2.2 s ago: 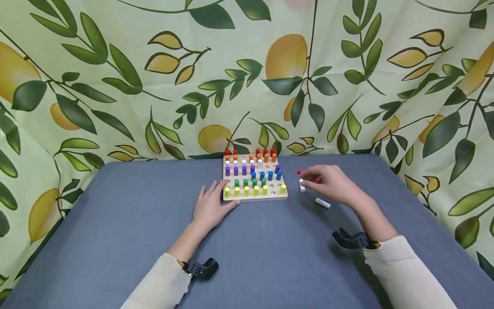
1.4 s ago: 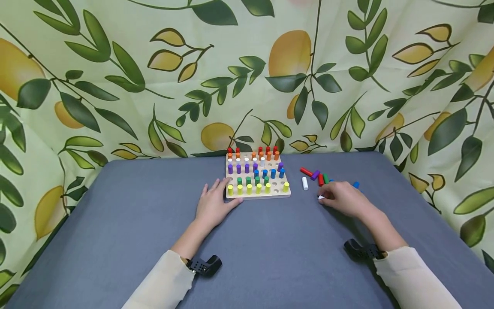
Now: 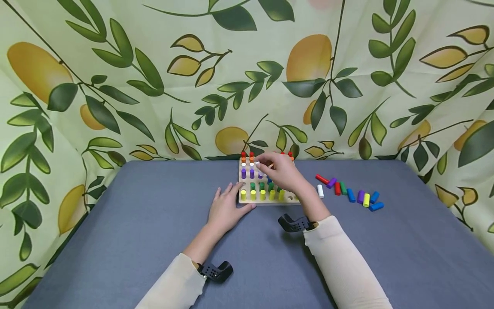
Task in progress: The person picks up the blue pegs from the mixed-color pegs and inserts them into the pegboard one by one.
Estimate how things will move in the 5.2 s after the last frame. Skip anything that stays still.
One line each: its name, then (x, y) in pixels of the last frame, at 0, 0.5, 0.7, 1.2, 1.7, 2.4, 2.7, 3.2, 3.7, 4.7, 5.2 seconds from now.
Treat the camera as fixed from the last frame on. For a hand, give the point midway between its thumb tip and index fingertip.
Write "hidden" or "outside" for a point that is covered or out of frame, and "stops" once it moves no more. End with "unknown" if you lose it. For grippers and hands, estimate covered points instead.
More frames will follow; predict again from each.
white peg: (257, 166) (260, 175) stops
right hand: (258, 164) (260, 174) (260, 176) (261, 177) (261, 180) (300, 169) (337, 177) (354, 193) (354, 197) (352, 198) (353, 192)

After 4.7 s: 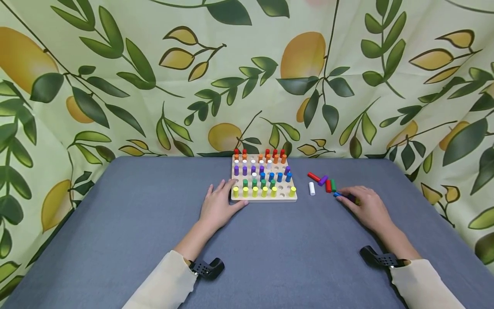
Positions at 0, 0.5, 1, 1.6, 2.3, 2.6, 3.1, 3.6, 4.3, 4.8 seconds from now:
white peg: (254, 175) (254, 175) (254, 175) (254, 175) hidden hidden hidden (239, 181) hidden hidden
blue peg: (337, 195) (341, 187) (307, 172) (256, 162) (244, 166) (244, 166) (242, 163) (233, 168) (250, 161) (256, 165)
right hand: (343, 196) (344, 189) (308, 173) (256, 164) (246, 167) (246, 167) (241, 165) (232, 170) (249, 161) (256, 166)

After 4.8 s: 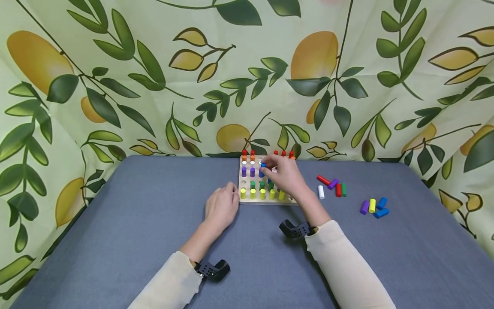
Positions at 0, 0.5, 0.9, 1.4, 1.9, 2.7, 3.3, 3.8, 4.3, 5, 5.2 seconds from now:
white peg: hidden hidden hidden hidden hidden hidden (323, 241) (340, 222) (339, 206) stops
blue peg: (263, 167) (262, 175) stops
left hand: (238, 193) (242, 188) (243, 188) (242, 188) (243, 189) (245, 183) (335, 232) (340, 224) (308, 215) (249, 196) (247, 194)
right hand: (263, 168) (261, 176) (263, 177) (262, 179) (270, 169) (367, 182) (391, 206) (389, 207) (389, 212) (390, 210) (395, 204)

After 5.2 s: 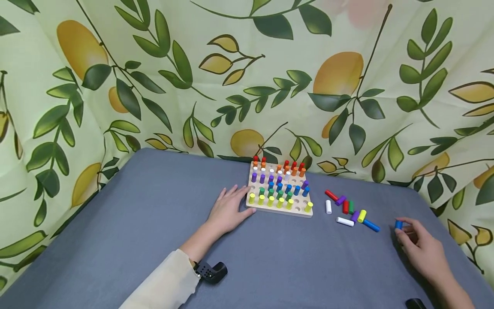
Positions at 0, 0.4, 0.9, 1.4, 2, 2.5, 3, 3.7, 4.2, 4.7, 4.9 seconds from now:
blue peg: (399, 226) (382, 203) (314, 168) (274, 157) (264, 175) (264, 181) (264, 182) (266, 183) stops
right hand: (402, 226) (386, 201) (316, 166) (275, 157) (264, 175) (264, 181) (262, 184) (265, 184) (308, 186) (368, 212) (378, 218)

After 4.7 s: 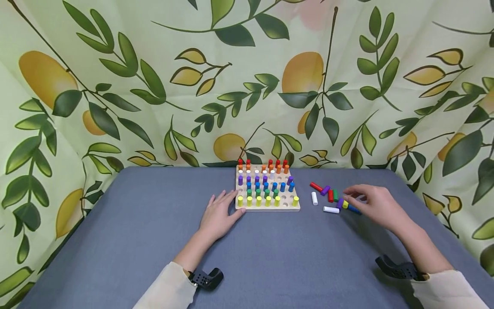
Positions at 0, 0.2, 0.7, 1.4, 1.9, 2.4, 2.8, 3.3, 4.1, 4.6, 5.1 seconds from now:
blue peg: (354, 209) (354, 209) (355, 209) (358, 207) (363, 206) (362, 191) (313, 167) (249, 161) (245, 176) (244, 185) hidden
right hand: (348, 198) (358, 203) (360, 211) (360, 209) (365, 207) (364, 188) (314, 165) (250, 159) (245, 178) (245, 185) unknown

